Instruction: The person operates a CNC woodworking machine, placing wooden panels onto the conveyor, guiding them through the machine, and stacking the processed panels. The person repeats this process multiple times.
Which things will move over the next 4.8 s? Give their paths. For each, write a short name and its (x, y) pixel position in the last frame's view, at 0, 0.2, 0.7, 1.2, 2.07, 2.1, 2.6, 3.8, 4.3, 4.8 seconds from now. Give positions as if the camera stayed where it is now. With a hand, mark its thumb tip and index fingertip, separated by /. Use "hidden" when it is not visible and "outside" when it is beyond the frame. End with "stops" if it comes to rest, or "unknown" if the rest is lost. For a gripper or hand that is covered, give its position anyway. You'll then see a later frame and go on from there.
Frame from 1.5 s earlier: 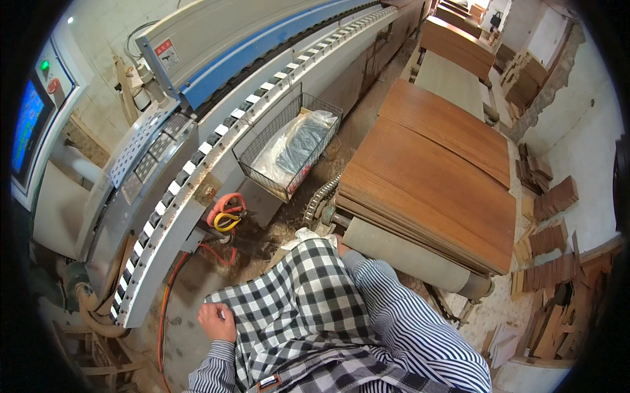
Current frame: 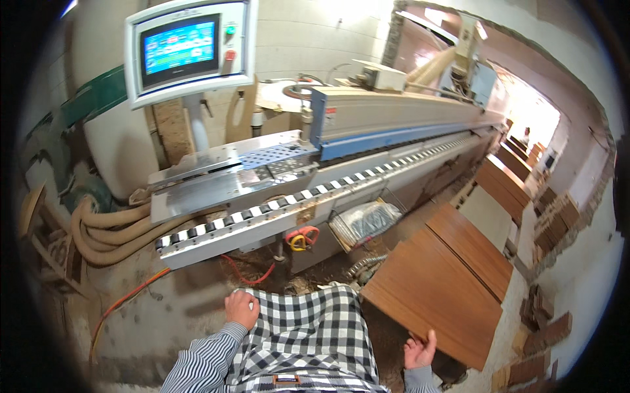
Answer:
brown wood-grain panel: (433, 293) (425, 300) (288, 245) (229, 207) (274, 196) (279, 197) (456, 142) stops
brown wood-grain panel: hidden (445, 289) (445, 289) (445, 289) (445, 289) (445, 289) (458, 289) (428, 294) (353, 264) (200, 225)
left hand: (256, 302)/(253, 302) (257, 302)/(254, 303) (262, 301)/(257, 297) (183, 293)/(174, 280) (209, 234)/(190, 214) (212, 233)/(192, 212) (207, 234)/(195, 213) outside (267, 326)/(262, 290) (175, 285)/(158, 264)
right hand: (433, 331)/(423, 330) (435, 331)/(432, 330) (321, 280)/(316, 274) (257, 228)/(252, 226) (334, 316)/(325, 314) (334, 315)/(326, 312) (387, 264)/(385, 253) (443, 321)/(435, 322) (379, 303)/(377, 294) (250, 249)/(243, 251)

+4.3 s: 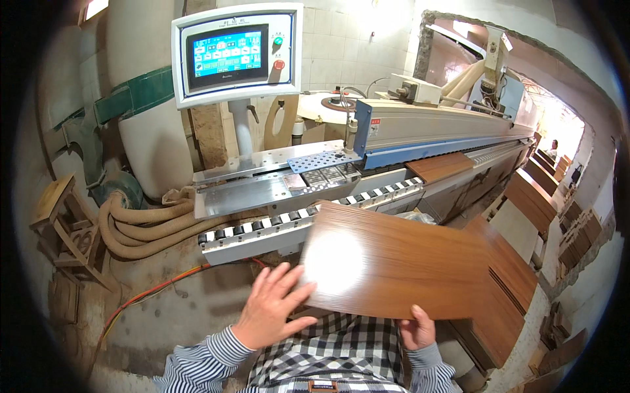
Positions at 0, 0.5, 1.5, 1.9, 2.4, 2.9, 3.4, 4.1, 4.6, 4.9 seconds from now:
brown wood-grain panel: (394, 267) (273, 215) (311, 182) (335, 181) (343, 188) (495, 154) stops
brown wood-grain panel: (497, 316) (497, 316) (497, 316) (497, 316) (497, 316) (497, 316) (477, 296) (457, 302) (416, 279) (331, 247)
left hand: (313, 320)/(312, 285) (216, 279)/(200, 257) (198, 249)/(187, 230) (197, 249)/(184, 227) (224, 241)/(207, 217) (249, 233)/(241, 216) (247, 232)/(241, 219) (255, 233)/(247, 221) (284, 275)/(271, 241) (266, 307)/(250, 275)
right hand: (415, 306)/(414, 298) (297, 248)/(290, 250) (355, 328)/(351, 325) (354, 329)/(351, 325) (353, 328)/(351, 324) (413, 278)/(415, 264) (414, 310)/(415, 295) (460, 339)/(452, 337) (447, 321)/(444, 314) (364, 282)/(362, 277)

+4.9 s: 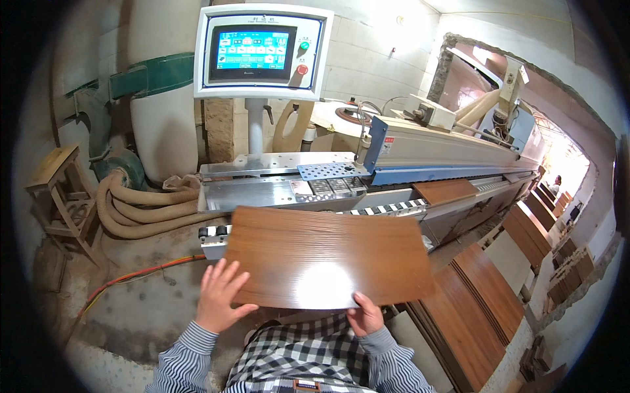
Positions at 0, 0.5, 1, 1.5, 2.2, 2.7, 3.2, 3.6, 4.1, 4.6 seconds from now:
brown wood-grain panel: (330, 257) (275, 214) (298, 205) (329, 205) (360, 203) (502, 184) stops
brown wood-grain panel: (463, 324) (463, 324) (463, 324) (463, 324) (463, 324) (463, 324) (467, 320) (462, 327) (442, 330) (408, 312)
left hand: (257, 309)/(245, 276) (209, 250)/(196, 229) (204, 241)/(190, 220) (195, 241)/(185, 222) (209, 239)/(196, 218) (240, 236)/(230, 210) (234, 232)/(229, 212) (235, 231)/(229, 214) (233, 232)/(229, 215) (264, 271)/(254, 236)
right hand: (357, 295)/(355, 290) (330, 267)/(316, 259) (328, 348)/(327, 343) (327, 349)/(324, 343) (327, 349)/(324, 343) (378, 314)/(377, 309) (405, 312)/(407, 300) (442, 346)/(427, 346) (440, 368)/(434, 364) (429, 354)/(430, 346)

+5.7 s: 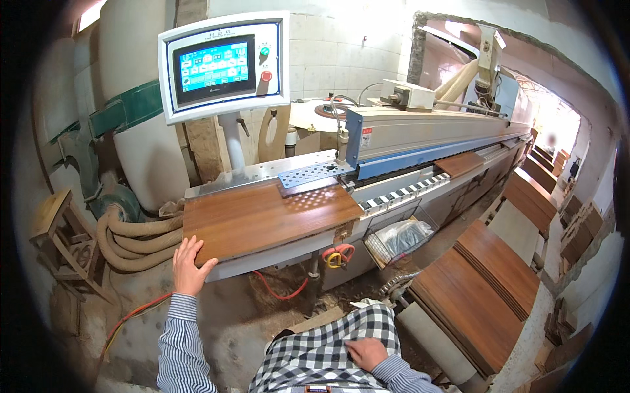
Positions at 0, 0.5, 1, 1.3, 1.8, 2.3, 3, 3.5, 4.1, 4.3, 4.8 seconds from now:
brown wood-grain panel: (268, 218) (285, 221) (290, 221) (296, 221) (329, 217) (432, 185) stops
brown wood-grain panel: (467, 305) (467, 305) (467, 305) (467, 305) (467, 305) (477, 305) (476, 311) (455, 313) (368, 276) (312, 261) (262, 223)
left hand: (214, 262)/(199, 243) (197, 264)/(186, 248) (196, 264)/(184, 247) (197, 264)/(183, 245) (232, 253)/(220, 233) (230, 250)/(224, 234) (227, 248)/(223, 236) (233, 251)/(228, 239) (291, 329)/(279, 289) (258, 319)/(238, 291) (209, 267)/(193, 249)
right hand: (348, 350)/(346, 343) (346, 348)/(345, 343) (346, 348)/(345, 343) (345, 348)/(345, 342) (360, 339)/(355, 333) (417, 288)/(417, 274) (462, 332)/(453, 334) (472, 352)/(468, 348) (411, 311)/(408, 308) (352, 285)/(348, 283) (340, 285)/(330, 274)

